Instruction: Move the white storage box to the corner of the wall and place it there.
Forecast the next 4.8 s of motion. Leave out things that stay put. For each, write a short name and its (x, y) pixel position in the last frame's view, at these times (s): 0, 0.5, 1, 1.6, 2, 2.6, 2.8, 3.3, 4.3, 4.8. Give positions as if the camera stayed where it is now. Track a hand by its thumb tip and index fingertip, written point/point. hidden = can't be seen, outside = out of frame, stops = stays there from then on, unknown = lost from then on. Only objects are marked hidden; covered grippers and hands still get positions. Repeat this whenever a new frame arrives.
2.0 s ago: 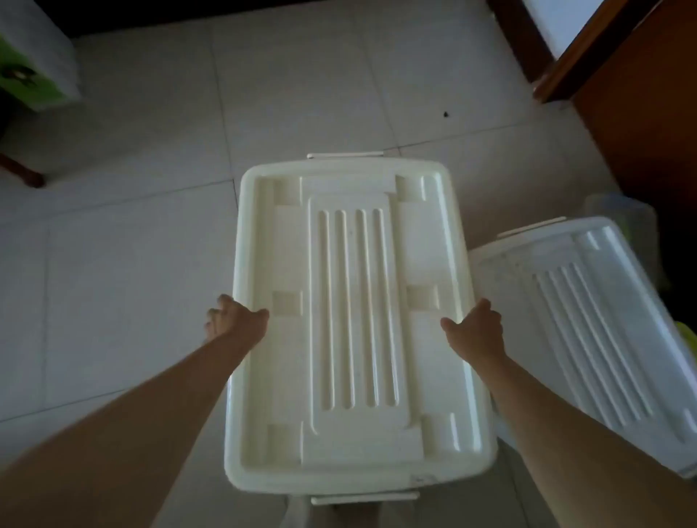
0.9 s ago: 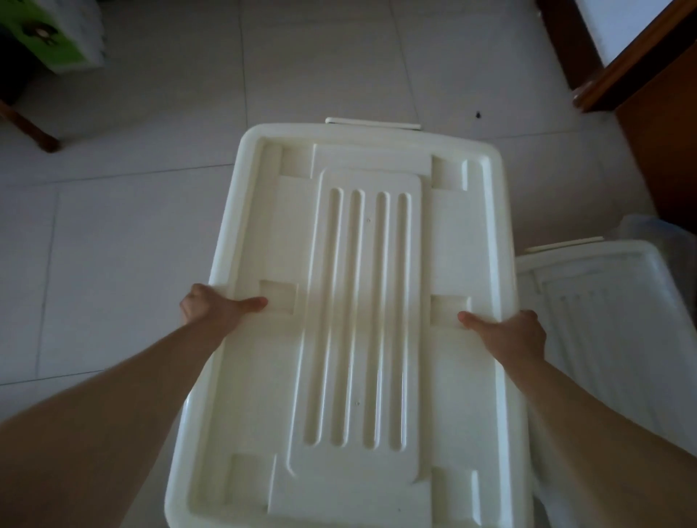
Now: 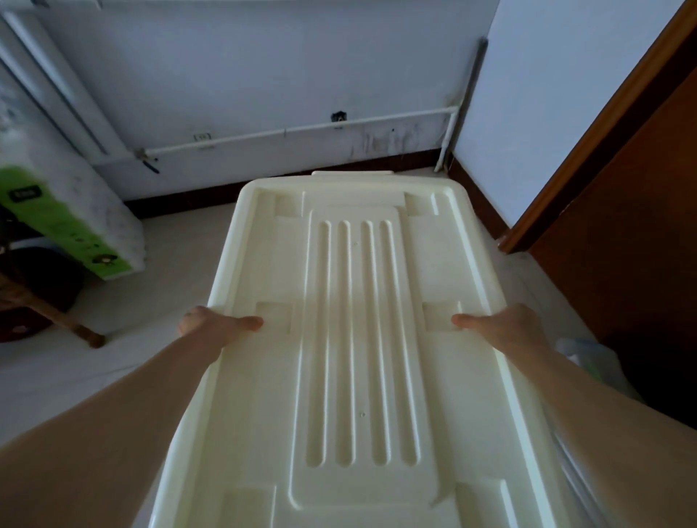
large cream-white storage box: (358, 337) (373, 196) (392, 124) (417, 106) (417, 116) (419, 149) (421, 156) (419, 161) (421, 158) (420, 147)
left hand: (263, 319)/(211, 318) (304, 174)/(269, 179) (346, 102)/(325, 106) (386, 86)/(371, 87) (398, 94)/(385, 90) (406, 126)/(397, 122) (408, 133)/(399, 129) (408, 139)/(399, 135) (410, 139)/(403, 130) (404, 130)/(403, 115)
right hand: (447, 317)/(492, 328) (445, 184)/(479, 195) (446, 128)/(465, 144) (454, 115)/(475, 138) (439, 131)/(452, 155) (436, 165)/(446, 187) (435, 171)/(445, 194) (434, 176)/(441, 197) (438, 174)/(449, 192) (435, 158)/(456, 170)

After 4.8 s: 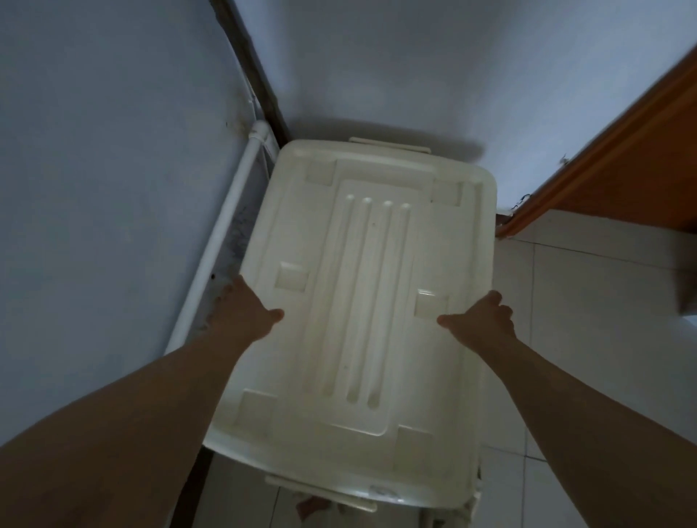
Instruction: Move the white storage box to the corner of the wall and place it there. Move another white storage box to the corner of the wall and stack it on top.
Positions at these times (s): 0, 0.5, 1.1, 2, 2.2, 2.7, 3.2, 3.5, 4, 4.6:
left hand: (283, 310)/(229, 273) (256, 330)/(191, 292) (278, 323)/(212, 268) outside outside outside unknown
right hand: (439, 320)/(493, 294) (435, 316)/(488, 287) (477, 349)/(546, 309) outside outside unknown

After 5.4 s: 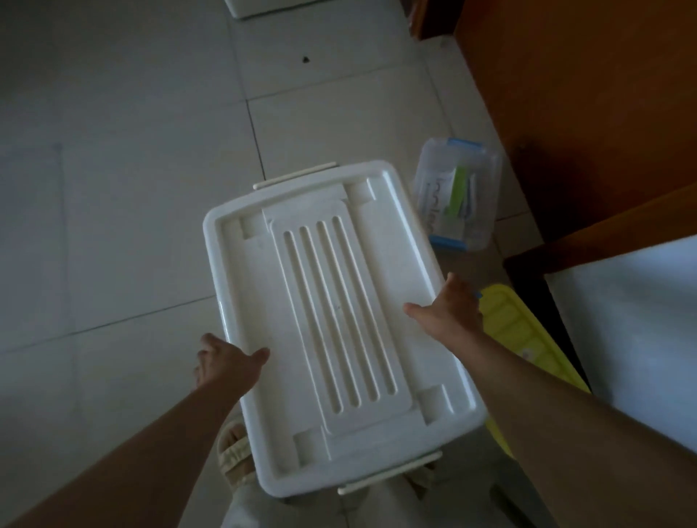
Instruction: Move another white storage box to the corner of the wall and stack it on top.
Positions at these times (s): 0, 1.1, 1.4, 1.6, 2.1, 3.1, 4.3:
white storage box with picture on side: (340, 321) (310, 335) (250, 308) (158, 254) outside outside outside
left hand: (267, 351)/(210, 346) (210, 337)/(164, 349) (102, 311)/(40, 324) outside outside outside outside
right hand: (402, 303)/(453, 273) (379, 299)/(441, 295) (347, 262)/(441, 255) (278, 179)/(410, 188) unknown

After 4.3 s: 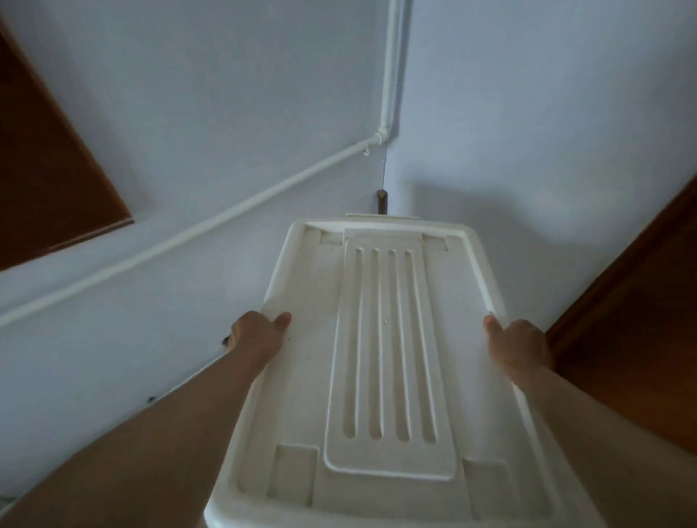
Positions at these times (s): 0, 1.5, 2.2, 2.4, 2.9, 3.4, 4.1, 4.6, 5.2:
white storage box with picture on side: (388, 351) (358, 303) stops
left hand: (287, 311)/(257, 326) (324, 251)/(309, 253) (326, 256)/(311, 257) (326, 256)/(311, 258) (335, 252)/(312, 240) (344, 256)/(316, 239) (337, 304)/(300, 296) (348, 343)/(307, 340) (350, 368)/(317, 385)
right hand: (490, 313)/(512, 338) (421, 313)/(431, 337) (419, 315)/(429, 336) (418, 315)/(430, 335) (401, 305)/(440, 315) (408, 282)/(440, 272) (416, 295)/(435, 272) (442, 310)/(455, 284) (445, 275)/(458, 257)

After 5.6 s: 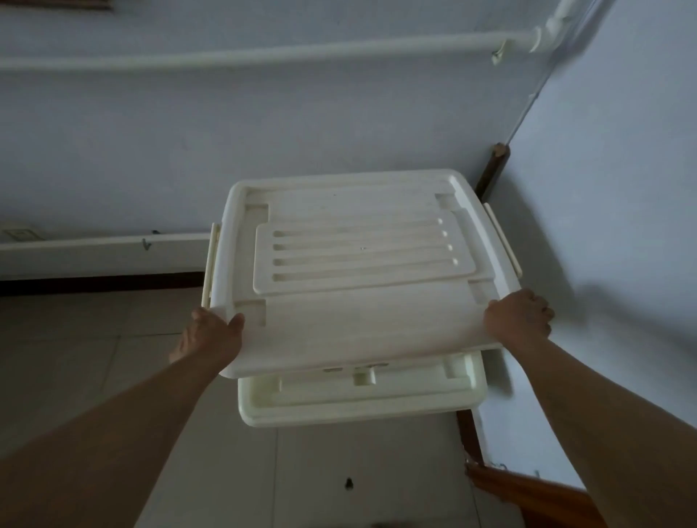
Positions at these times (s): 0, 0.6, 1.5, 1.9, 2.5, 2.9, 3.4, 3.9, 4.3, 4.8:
white storage box with picture on side: (359, 270) (362, 264) (357, 286) (357, 290) (358, 294) (360, 293) (359, 289) (349, 289) stops
left hand: (240, 314)/(203, 320) (231, 298)/(205, 319) (220, 322)/(193, 334) (217, 330)/(190, 343) (297, 399)/(278, 370) (296, 388)/(287, 367) (300, 389)/(286, 363) (340, 404)/(309, 358) (344, 427)/(321, 363) outside
right hand: (494, 304)/(532, 298) (497, 284)/(518, 304) (493, 313)/(516, 333) (494, 320)/(519, 334) (397, 412)/(405, 368) (395, 387)/(401, 367) (388, 391)/(400, 361) (419, 409)/(431, 341) (442, 468)/(465, 383) outside

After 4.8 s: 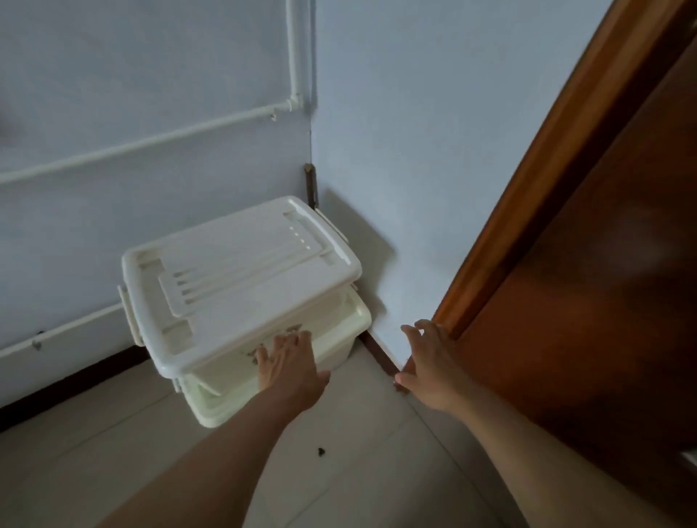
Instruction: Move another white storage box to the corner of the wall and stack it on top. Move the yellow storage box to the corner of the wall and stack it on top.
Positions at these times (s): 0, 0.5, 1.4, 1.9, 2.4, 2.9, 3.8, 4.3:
left hand: (330, 364)/(309, 329) (513, 516)/(480, 454) outside outside outside outside outside outside
right hand: (391, 369)/(400, 320) outside/(604, 468) outside outside outside outside outside outside

